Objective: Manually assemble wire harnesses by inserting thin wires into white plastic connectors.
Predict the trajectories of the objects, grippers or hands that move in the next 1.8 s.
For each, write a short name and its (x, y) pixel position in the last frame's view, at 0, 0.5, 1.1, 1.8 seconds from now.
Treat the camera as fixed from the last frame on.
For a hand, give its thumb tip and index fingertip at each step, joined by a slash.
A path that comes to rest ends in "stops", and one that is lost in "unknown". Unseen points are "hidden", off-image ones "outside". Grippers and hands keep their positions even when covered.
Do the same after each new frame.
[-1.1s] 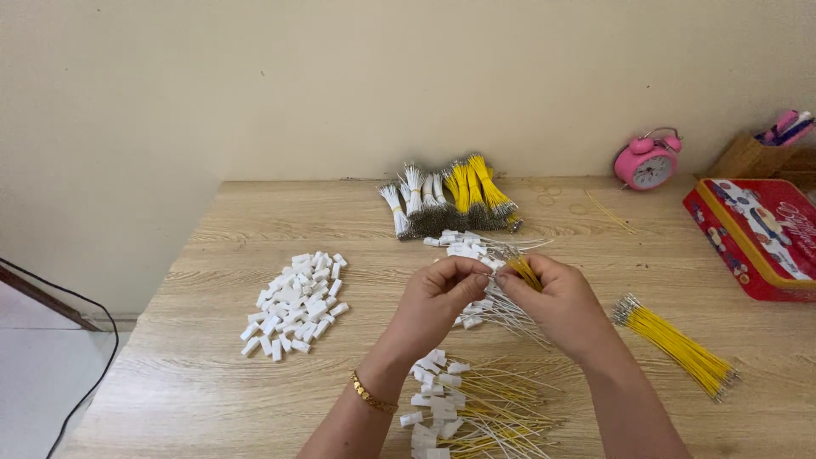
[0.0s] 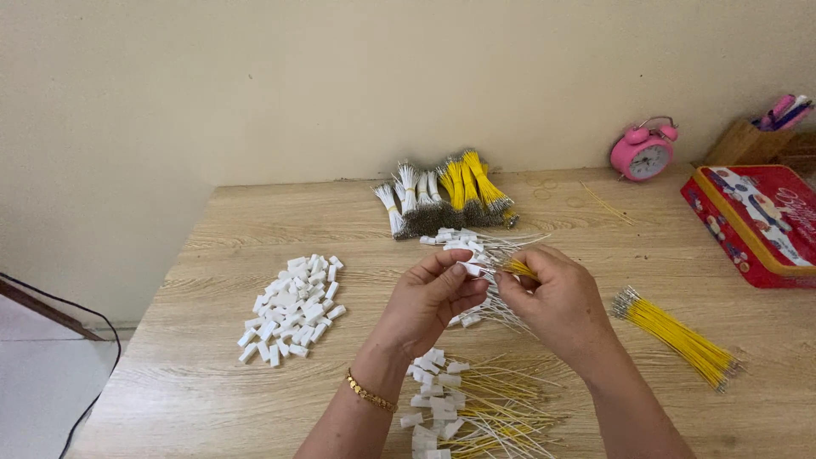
small bunch of yellow wires: (519, 268) (514, 274) (504, 272) (496, 273)
left hand: (457, 267)/(465, 255) (453, 256)/(465, 274) (460, 258)/(458, 273) (464, 256)/(459, 271)
right hand: (501, 282)/(509, 279) (503, 289)/(501, 281) (498, 287)/(497, 278) (489, 286)/(489, 276)

